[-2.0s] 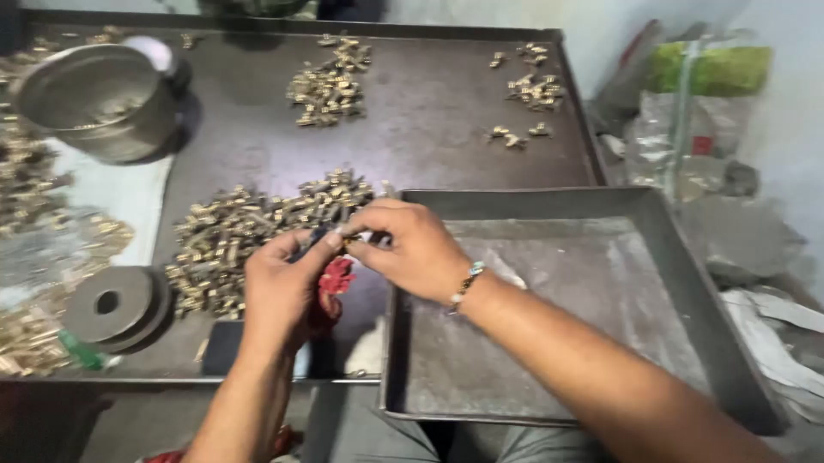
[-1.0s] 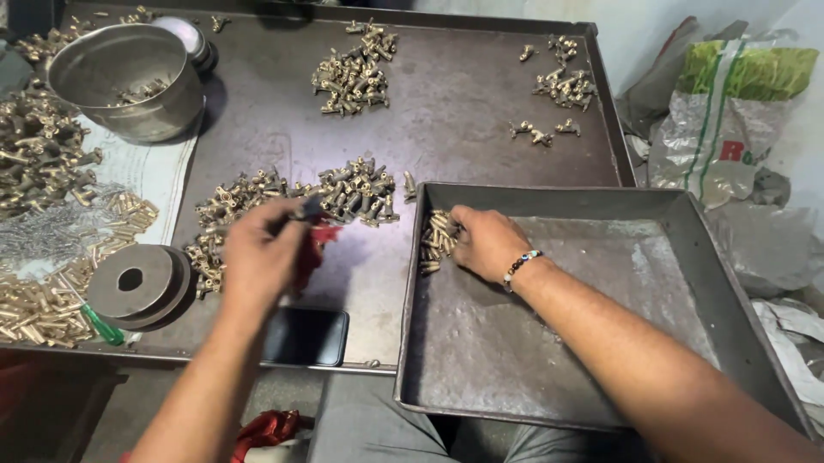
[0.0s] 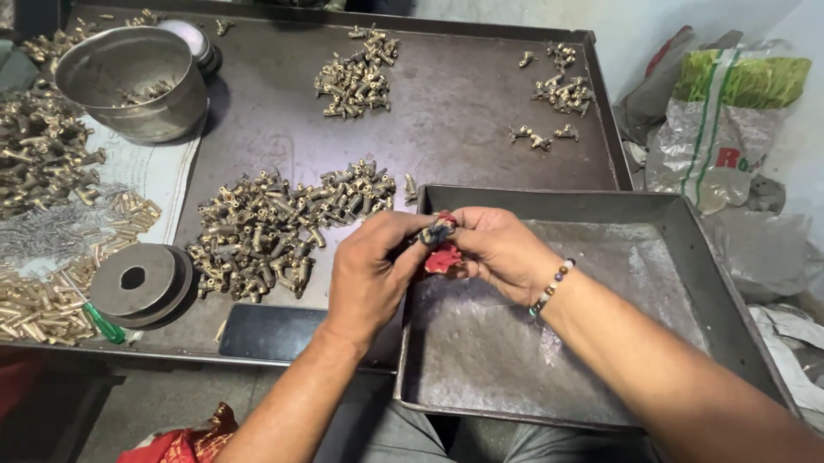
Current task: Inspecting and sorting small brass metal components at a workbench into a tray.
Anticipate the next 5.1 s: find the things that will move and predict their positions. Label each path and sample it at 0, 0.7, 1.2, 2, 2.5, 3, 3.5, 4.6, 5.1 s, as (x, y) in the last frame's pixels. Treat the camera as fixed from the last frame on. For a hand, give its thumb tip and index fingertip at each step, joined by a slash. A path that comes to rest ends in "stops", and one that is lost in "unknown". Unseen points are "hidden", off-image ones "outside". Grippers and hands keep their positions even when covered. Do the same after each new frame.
red and dark blue rag: (442, 258) hidden hidden (395, 282) (407, 307) (350, 275) (245, 237) (452, 273) (437, 279)
brass valve fitting: hidden hidden hidden (390, 234) (403, 259) (338, 228) (240, 195) (440, 240) (332, 222)
small brass pin: hidden (455, 216) (452, 226) (440, 227) (418, 256) hidden hidden hidden hidden
left hand: (428, 242)/(431, 221) (360, 232)/(360, 202) (361, 224)/(372, 203) (396, 242)/(389, 237) (410, 260)/(414, 274) (344, 234)/(348, 237) (244, 205)/(232, 194) (443, 257)/(438, 240) (341, 234)/(324, 219)
right hand: (444, 231)/(432, 235) (473, 210)/(467, 210) (458, 230)/(453, 223) (448, 230)/(442, 221) (432, 259)/(426, 243) (441, 241)/(428, 190) (465, 238)/(461, 221) (465, 261)/(456, 257) (461, 240)/(461, 233)

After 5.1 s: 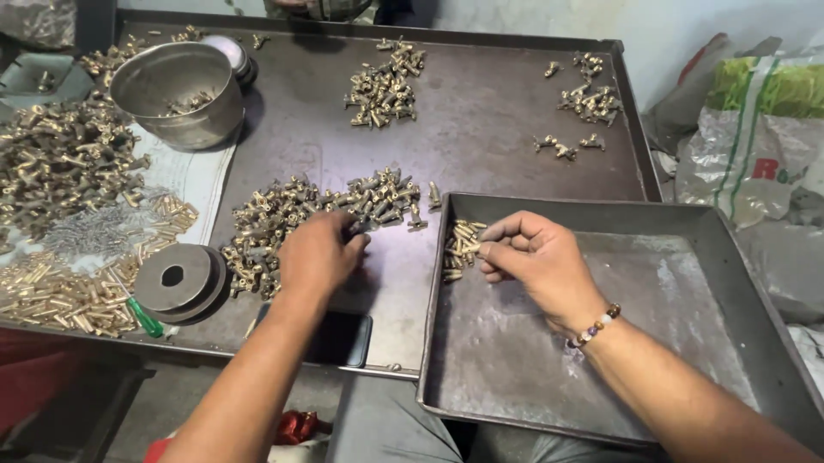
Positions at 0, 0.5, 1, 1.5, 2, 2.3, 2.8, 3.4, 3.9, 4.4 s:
red and dark blue rag: (462, 285) (448, 290) (434, 295) (444, 312) (264, 277) (258, 258) (374, 267) (426, 274) (423, 273) (419, 271)
brass valve fitting: hidden hidden (424, 260) (433, 276) (246, 233) (251, 235) (365, 237) hidden hidden hidden
small brass pin: (471, 248) (472, 248) (456, 249) (450, 270) hidden hidden hidden hidden hidden hidden
small brass pin: hidden hidden hidden hidden hidden hidden (462, 254) (468, 284) (484, 257) (476, 252)
left hand: (368, 239)/(352, 223) (388, 224)/(395, 219) (438, 270)/(428, 248) (441, 286)/(434, 265) (257, 242)/(234, 231) (261, 249)/(237, 239) (366, 248)/(372, 223) (423, 255)/(418, 254) (359, 219)/(373, 208) (412, 244)/(410, 255)
right hand: (486, 247)/(487, 240) (486, 249)/(486, 242) (464, 254)/(468, 246) (463, 272)/(465, 262) (487, 255)/(486, 231) (474, 275)/(481, 257) (480, 256)/(482, 256) (482, 297)/(479, 284) (501, 265)/(498, 257) (489, 264)/(488, 252)

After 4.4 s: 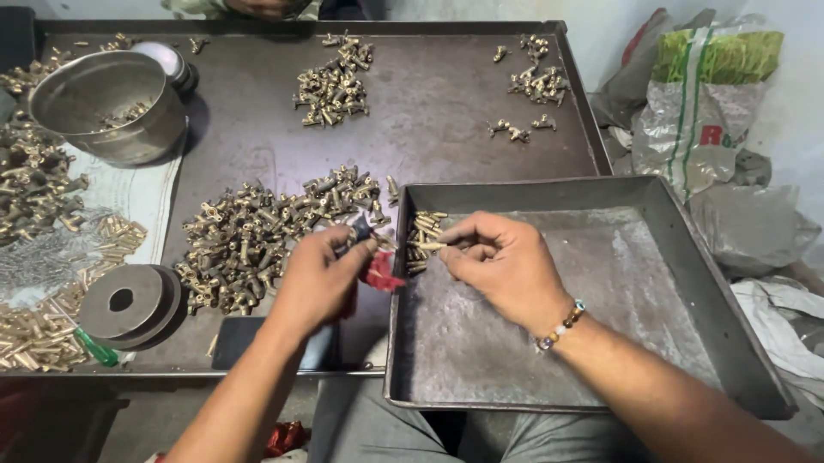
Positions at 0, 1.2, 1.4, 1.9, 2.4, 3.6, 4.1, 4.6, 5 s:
red and dark blue rag: (380, 270) (196, 255) (208, 251) (269, 270) (422, 302) (390, 311) (392, 321) (388, 319) (200, 251)
brass valve fitting: (364, 235) (189, 217) (203, 219) (250, 224) (411, 265) hidden hidden hidden hidden
brass valve fitting: hidden hidden hidden hidden hidden (395, 264) (394, 272) (374, 275) (194, 214)
small brass pin: hidden hidden hidden (439, 248) hidden (410, 259) (404, 270) hidden hidden
left hand: (370, 243)/(369, 254) (194, 227)/(174, 224) (212, 232)/(193, 228) (254, 239)/(246, 217) (409, 282)/(404, 271) (391, 273)/(384, 284) (390, 280)/(383, 294) (387, 277)/(386, 298) (214, 217)/(193, 217)
right hand: (444, 256)/(443, 245) (478, 240)/(476, 217) (458, 242)/(455, 221) (452, 249)/(450, 236) (444, 269)/(436, 274) (425, 258)/(422, 245) (416, 271)/(415, 259) (396, 291)/(392, 276) (479, 232)/(475, 203)

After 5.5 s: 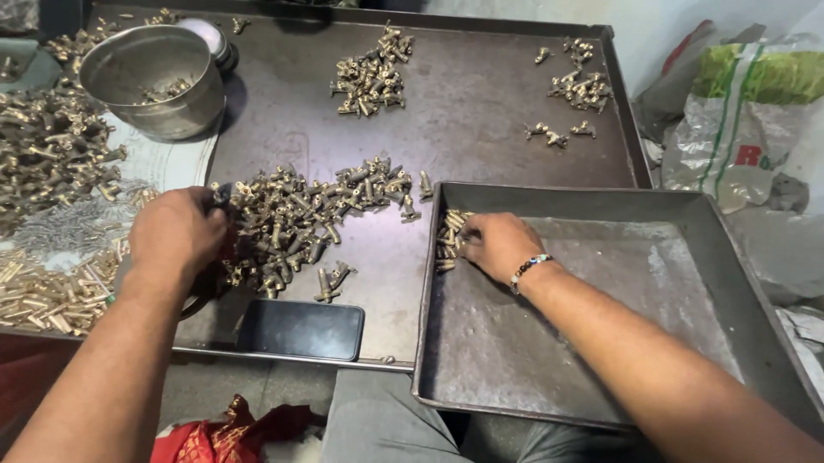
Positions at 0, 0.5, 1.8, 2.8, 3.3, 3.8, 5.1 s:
red and dark blue rag: (228, 237) (377, 246) (396, 244) (436, 303) (228, 237) (263, 245) hidden
brass valve fitting: (216, 195) (376, 225) hidden hidden hidden hidden hidden
brass valve fitting: hidden hidden (405, 211) (426, 251) (229, 196) (256, 203) hidden
small brass pin: hidden (448, 258) (464, 254) (443, 249) hidden hidden hidden
left hand: (220, 216)/(209, 200) (374, 236)/(379, 218) (407, 220)/(396, 214) (440, 255)/(436, 269) (241, 202)/(226, 201) (253, 213)/(243, 192) (346, 273)/(322, 270)
right hand: (464, 247)/(468, 230) (464, 247)/(463, 245) (481, 258)/(480, 250) (460, 261)/(450, 244) (487, 237)/(482, 206) (476, 233)/(479, 221) (495, 264)/(491, 253)

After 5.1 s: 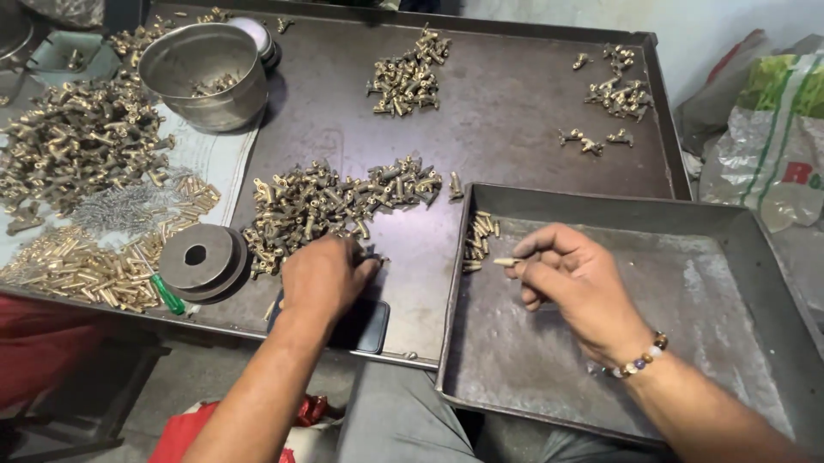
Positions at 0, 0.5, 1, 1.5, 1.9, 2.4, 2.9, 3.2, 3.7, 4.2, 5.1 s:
red and dark blue rag: hidden (405, 323) (360, 302) (407, 253) (438, 220) (384, 203) (404, 301) (418, 322) (324, 257) hidden hidden
brass valve fitting: (375, 258) (433, 275) (372, 247) hidden hidden hidden hidden hidden hidden hidden hidden
brass valve fitting: (456, 186) (456, 186) (456, 186) (456, 186) (446, 208) (433, 234) (421, 260) (432, 281) (315, 217) (265, 188) (246, 188)
small brass pin: (506, 261) (477, 263) (489, 261) (482, 263) (497, 256) (502, 254) (461, 264) (454, 273) hidden hidden hidden
left hand: (374, 266)/(351, 262) (422, 285)/(422, 270) (370, 256)/(358, 242) (327, 257)/(311, 238) (445, 190)/(453, 180) (435, 205)/(439, 199) (415, 273)/(424, 251) (432, 296)/(441, 271) (320, 229)/(311, 209) (269, 201)/(257, 183) (265, 199)/(245, 190)
right hand: (525, 267)/(521, 255) (491, 269)/(489, 252) (504, 266)/(500, 248) (501, 266)/(496, 251) (513, 260)/(508, 246) (519, 258)/(513, 245) (477, 271)/(476, 255) (469, 279)/(470, 264) (481, 205)/(488, 156) (483, 180)/(485, 142) (521, 228)/(520, 196)

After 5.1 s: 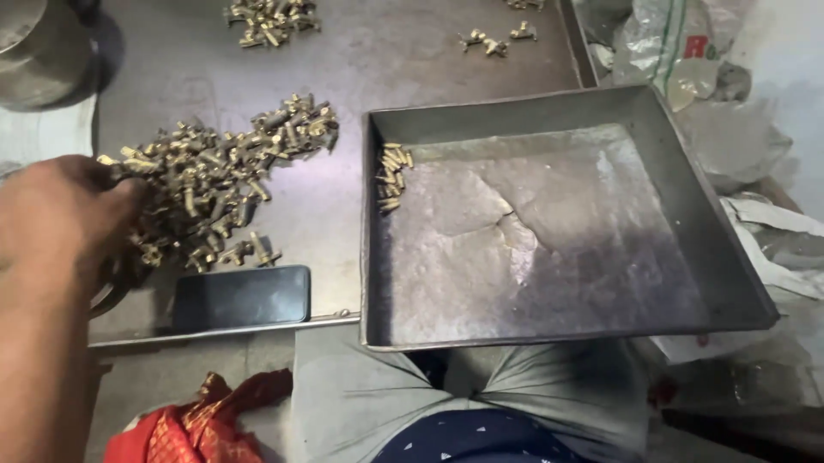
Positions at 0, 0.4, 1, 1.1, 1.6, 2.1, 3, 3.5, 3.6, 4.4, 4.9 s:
red and dark blue rag: hidden (113, 230) (299, 236) (317, 246) (386, 244) (388, 285) (284, 213) (371, 245) (373, 261) (138, 243) (220, 236)
brass valve fitting: (103, 180) (92, 181) (293, 219) (308, 222) (368, 229) (378, 243) hidden hidden hidden hidden hidden
brass valve fitting: hidden hidden hidden hidden hidden hidden (338, 143) (372, 185) (378, 193) (121, 205) (220, 207)
small brass pin: hidden hidden hidden hidden hidden (402, 253) (422, 220) (401, 174) (395, 184) hidden hidden
left hand: (136, 189)/(107, 182) (98, 154)/(99, 156) (302, 226)/(298, 212) (317, 230)/(318, 219) (361, 236)/(349, 215) (386, 229)/(388, 246) (347, 161)/(329, 157) (379, 183)/(380, 210) (387, 194)/(386, 218) (142, 218)/(103, 213) (233, 216)/(231, 204)
right hand: (435, 178)/(430, 141) (437, 170)/(425, 127) (408, 238)/(404, 213) (408, 240)/(408, 217) (401, 207)/(394, 207) (416, 258)/(413, 249) (437, 215)/(433, 216) (420, 176)/(421, 158) (413, 183)/(411, 167) (425, 181)/(416, 163) (436, 203)/(442, 195)

